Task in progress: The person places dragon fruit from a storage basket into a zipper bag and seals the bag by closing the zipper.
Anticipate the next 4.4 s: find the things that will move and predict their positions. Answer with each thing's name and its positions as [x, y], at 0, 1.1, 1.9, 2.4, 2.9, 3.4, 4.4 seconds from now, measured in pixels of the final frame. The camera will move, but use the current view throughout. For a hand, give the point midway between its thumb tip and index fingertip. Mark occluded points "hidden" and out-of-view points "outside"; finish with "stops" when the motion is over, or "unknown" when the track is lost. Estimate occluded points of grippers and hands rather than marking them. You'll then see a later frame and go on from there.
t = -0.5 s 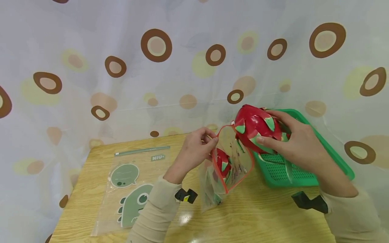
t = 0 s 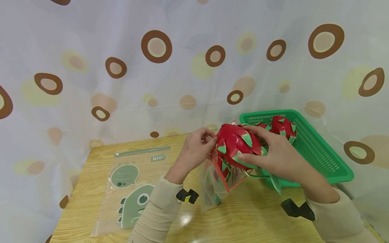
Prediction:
dragon fruit: [238, 146] [235, 160] [232, 167] [232, 166] [228, 161] [227, 155] [220, 155]
left hand: [222, 139] [229, 148] [227, 148] [227, 149] [222, 157] [223, 151] [213, 143]
right hand: [243, 139] [234, 158] [231, 164] [232, 153] [232, 148] [230, 142] [228, 150]

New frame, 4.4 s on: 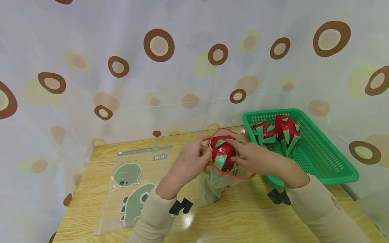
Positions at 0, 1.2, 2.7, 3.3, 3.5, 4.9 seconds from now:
cartoon-print bag with red zipper: [222, 172] [218, 168] [213, 168] [215, 173] [215, 173] [221, 177]
dragon fruit: [223, 154] [219, 153] [217, 155] [221, 161] [221, 160] [229, 161]
left hand: [216, 142] [211, 146] [185, 156] [183, 155] [183, 155] [227, 143]
right hand: [231, 149] [238, 132] [248, 135] [252, 142] stops

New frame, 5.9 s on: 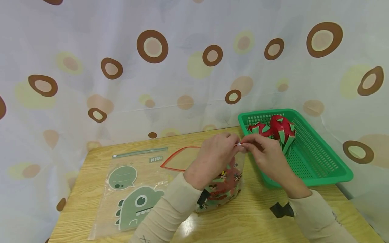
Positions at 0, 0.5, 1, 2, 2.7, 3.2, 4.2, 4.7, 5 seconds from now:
cartoon-print bag with red zipper: [221, 184] [220, 185] [220, 184] [201, 178] stops
dragon fruit: [230, 174] [230, 175] [230, 175] [210, 160] [208, 162] stops
left hand: [242, 148] [241, 146] [240, 147] [248, 153] [245, 156] [241, 157] [239, 159] [235, 161] [229, 162]
right hand: [245, 143] [245, 143] [244, 144] [244, 150] [244, 155] [245, 155] [246, 157] [244, 160] [245, 160]

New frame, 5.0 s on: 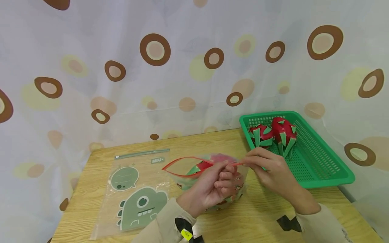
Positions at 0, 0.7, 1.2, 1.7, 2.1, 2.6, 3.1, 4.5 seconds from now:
cartoon-print bag with red zipper: [199, 178] [223, 186] [218, 186] [216, 186] [213, 186] [212, 185] stops
dragon fruit: [210, 166] [222, 167] [221, 169] [219, 170] [218, 170] [218, 170] [219, 171] [220, 168]
left hand: [230, 163] [221, 167] [213, 168] [204, 170] [194, 171] [177, 171] [179, 179] [203, 175]
right hand: [246, 162] [249, 162] [251, 162] [252, 161] [253, 160] [257, 158] [259, 161] [237, 175]

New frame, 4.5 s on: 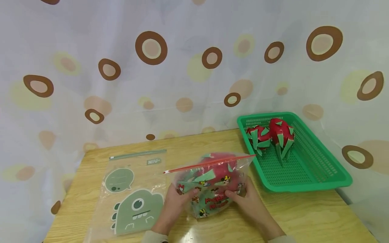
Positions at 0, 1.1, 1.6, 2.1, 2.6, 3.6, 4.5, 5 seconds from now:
cartoon-print bag with red zipper: [210, 185] [208, 159] [205, 151] [206, 146] [207, 147] [210, 149] stops
dragon fruit: [218, 170] [211, 146] [207, 140] stops
dragon fruit: [217, 198] [218, 168] [212, 158] [213, 154] [214, 154] [221, 157] stops
green dinosaur zipper bag: [129, 194] [129, 194] [129, 194] [129, 194] [129, 194] [129, 194] [129, 194] [139, 201]
left hand: [199, 177] [198, 151] [195, 147] [196, 145] [190, 149] [140, 168] [108, 196] [114, 196]
right hand: [234, 177] [228, 161] [222, 149] [222, 145] [224, 146] [197, 168] [173, 190] [175, 193]

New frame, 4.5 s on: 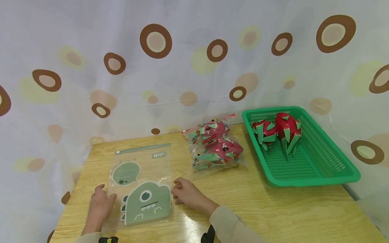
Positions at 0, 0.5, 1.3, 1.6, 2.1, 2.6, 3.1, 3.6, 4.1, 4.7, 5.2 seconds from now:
green dinosaur zipper bag: [137, 185] [144, 193] [148, 180] [148, 170] [149, 173] [151, 179] [151, 185] [153, 183] [138, 176] [141, 156] [169, 162]
left hand: [115, 187] [121, 188] [123, 176] [125, 180] [134, 191] [122, 173] [126, 153] [135, 152] [117, 144] [149, 145] [180, 151]
right hand: [178, 183] [180, 186] [186, 169] [190, 163] [192, 163] [190, 164] [190, 167] [188, 160] [187, 149] [179, 152] [180, 147]

